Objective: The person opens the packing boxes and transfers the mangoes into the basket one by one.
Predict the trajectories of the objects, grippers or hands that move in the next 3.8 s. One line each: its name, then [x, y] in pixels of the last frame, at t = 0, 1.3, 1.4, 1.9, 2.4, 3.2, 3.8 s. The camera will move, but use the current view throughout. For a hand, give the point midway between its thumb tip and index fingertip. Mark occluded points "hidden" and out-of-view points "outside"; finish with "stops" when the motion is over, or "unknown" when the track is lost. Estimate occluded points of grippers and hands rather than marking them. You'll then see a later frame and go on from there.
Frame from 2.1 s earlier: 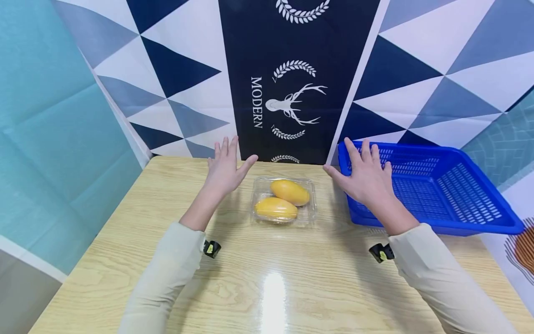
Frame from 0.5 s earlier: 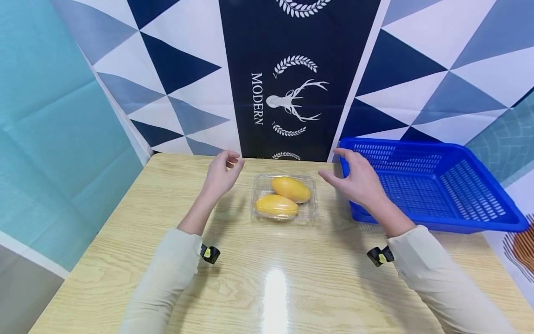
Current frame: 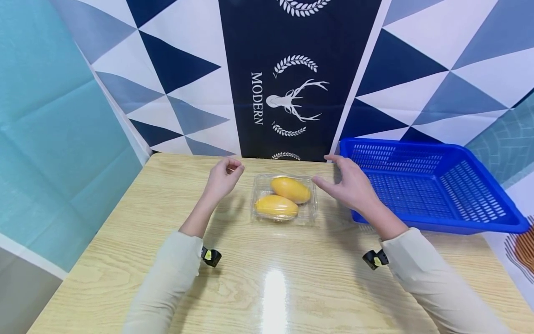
left hand: [250, 166] [257, 184] [258, 185] [260, 189] stops
right hand: [328, 167] [303, 186] [301, 188] [291, 194] [280, 200] [271, 208] [271, 207]

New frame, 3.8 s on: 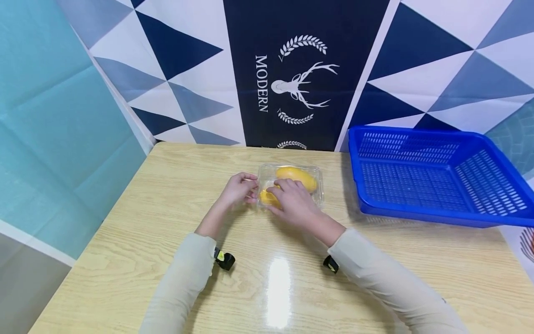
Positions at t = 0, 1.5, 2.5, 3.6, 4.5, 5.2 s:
right hand: [276, 199] [279, 198] [277, 197] [308, 197] stops

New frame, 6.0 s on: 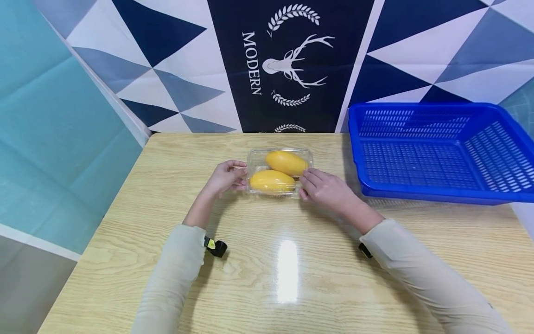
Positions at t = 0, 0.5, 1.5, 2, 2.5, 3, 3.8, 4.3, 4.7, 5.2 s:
left hand: [255, 168] [255, 167] [251, 156] [254, 147] [254, 142] [254, 138] [254, 134] [254, 133] [255, 135] [254, 139]
right hand: [310, 182] [309, 184] [317, 156] [319, 146] [319, 138] [320, 134] [319, 128] [318, 128] [318, 130] [319, 134]

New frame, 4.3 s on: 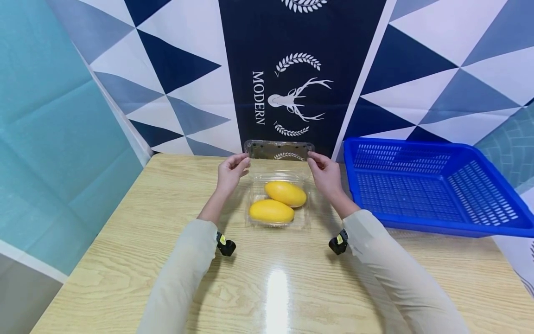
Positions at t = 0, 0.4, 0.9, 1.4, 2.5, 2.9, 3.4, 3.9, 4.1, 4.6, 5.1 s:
clear plastic clamshell box: [278, 186] [278, 186] [278, 187] [277, 188] [278, 192] [278, 195] [278, 198] stops
left hand: [257, 157] [257, 159] [256, 162] [257, 163] [259, 169] [259, 171] [259, 174] [259, 175] [259, 176] [258, 178] [256, 181]
right hand: [317, 155] [317, 157] [317, 160] [317, 163] [316, 171] [316, 173] [316, 176] [315, 177] [315, 178] [318, 179] [323, 179]

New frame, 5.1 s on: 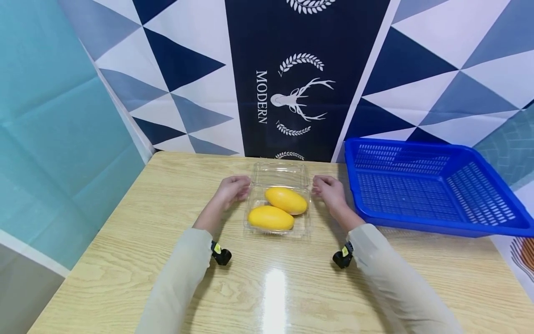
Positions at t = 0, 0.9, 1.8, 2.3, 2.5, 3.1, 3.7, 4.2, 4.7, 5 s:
right hand: [324, 178] [314, 181] [299, 188] [292, 192] [291, 194] [291, 196] [292, 198] [294, 197] stops

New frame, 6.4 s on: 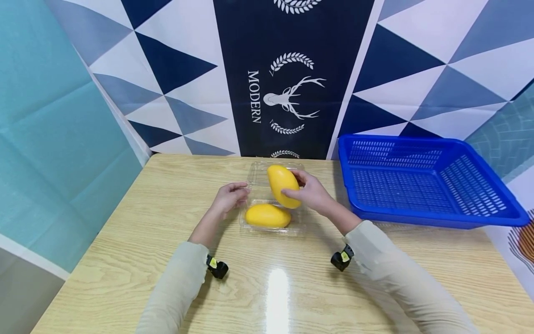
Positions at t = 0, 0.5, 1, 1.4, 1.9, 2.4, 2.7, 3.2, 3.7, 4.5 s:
yellow mango: [284, 186] [287, 183] [293, 179] [297, 177] [303, 174] [308, 170] [312, 168] [319, 165] [328, 163] [341, 161]
right hand: [293, 181] [295, 176] [302, 172] [305, 170] [311, 165] [317, 161] [322, 159] [330, 156] [339, 153] [354, 152]

